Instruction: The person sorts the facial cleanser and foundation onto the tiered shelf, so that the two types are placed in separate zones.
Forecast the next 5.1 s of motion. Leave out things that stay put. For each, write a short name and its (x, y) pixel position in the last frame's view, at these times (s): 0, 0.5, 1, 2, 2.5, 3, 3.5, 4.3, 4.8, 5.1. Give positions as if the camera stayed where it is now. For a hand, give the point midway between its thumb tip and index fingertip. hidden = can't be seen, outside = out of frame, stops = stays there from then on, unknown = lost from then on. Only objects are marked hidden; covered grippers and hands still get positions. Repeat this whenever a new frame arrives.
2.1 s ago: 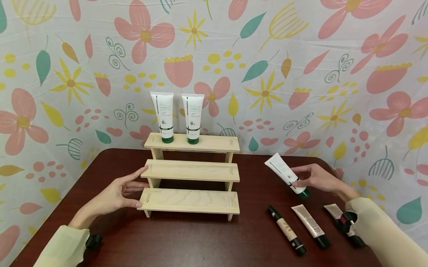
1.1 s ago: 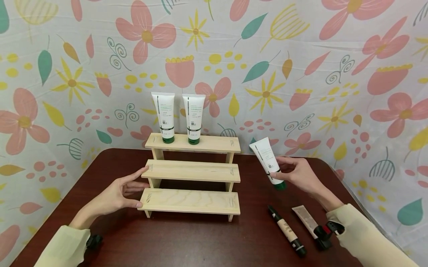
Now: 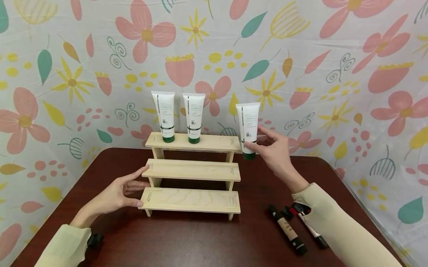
white cleanser tube with green cap: (249, 130) (231, 120) (223, 119) stops
right hand: (256, 134) (237, 124) (228, 123) (229, 122) (228, 122) (228, 122) (237, 130) (272, 178) (284, 198) (290, 204)

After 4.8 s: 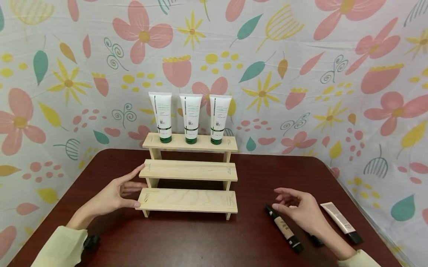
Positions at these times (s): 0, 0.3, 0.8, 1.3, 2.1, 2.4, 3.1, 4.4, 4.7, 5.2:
black and beige foundation tube: (284, 228) (284, 228) (284, 228) (284, 228) (281, 226) (279, 226) (277, 226) (271, 222) (269, 218) (264, 205)
right hand: (280, 197) (287, 203) (290, 209) (291, 217) (287, 224) (286, 225) (284, 226) (280, 225) (279, 221) (273, 209)

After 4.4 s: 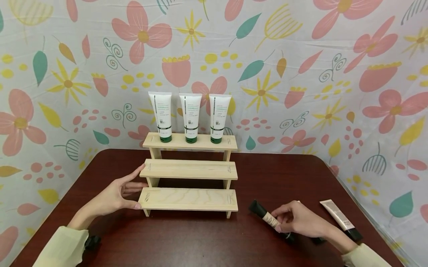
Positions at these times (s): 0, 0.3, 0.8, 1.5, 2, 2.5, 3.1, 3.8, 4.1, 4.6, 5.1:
black and beige foundation tube: (272, 220) (269, 216) (264, 204) (253, 190) (238, 180) (211, 166) (182, 157) (167, 152) (164, 151) stops
right hand: (280, 223) (279, 219) (272, 207) (259, 196) (243, 185) (215, 172) (188, 162) (172, 156) (169, 154) stops

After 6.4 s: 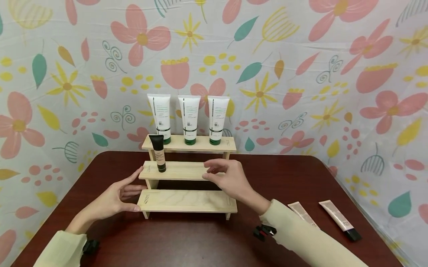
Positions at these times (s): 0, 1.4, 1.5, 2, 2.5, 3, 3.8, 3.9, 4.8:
pink foundation tube with black cap: (304, 218) (304, 218) (304, 218) (304, 218) (305, 221) (300, 220) (295, 220) (294, 220) (284, 218)
right hand: (210, 171) (304, 204) (308, 207) (316, 219) (313, 220) (308, 218) (303, 221) (303, 222) (294, 220)

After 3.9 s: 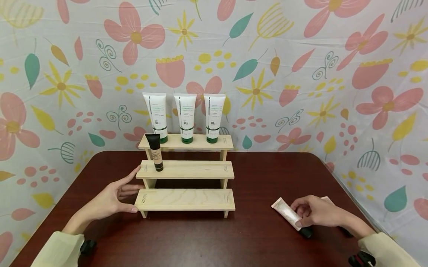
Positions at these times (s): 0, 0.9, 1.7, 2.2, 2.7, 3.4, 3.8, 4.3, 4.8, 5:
pink foundation tube with black cap: (292, 217) (281, 215) (264, 202) (257, 195) (248, 189) (228, 177) (208, 166) (191, 158) (186, 155) (184, 156)
right hand: (301, 218) (291, 217) (273, 205) (266, 199) (257, 194) (236, 182) (216, 170) (199, 160) (193, 158) (192, 158)

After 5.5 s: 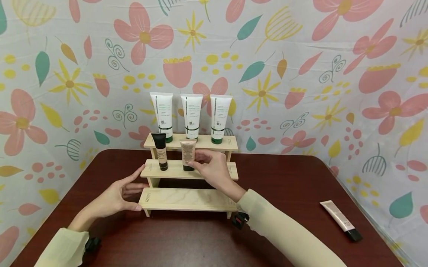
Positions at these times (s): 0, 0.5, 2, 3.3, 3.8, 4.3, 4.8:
pink foundation tube with black cap: (341, 220) (341, 220) (341, 220) (341, 220) (340, 219) (332, 218) (324, 215)
right hand: (196, 159) (197, 160) (278, 175) (338, 208) (349, 217) (338, 214) (331, 212)

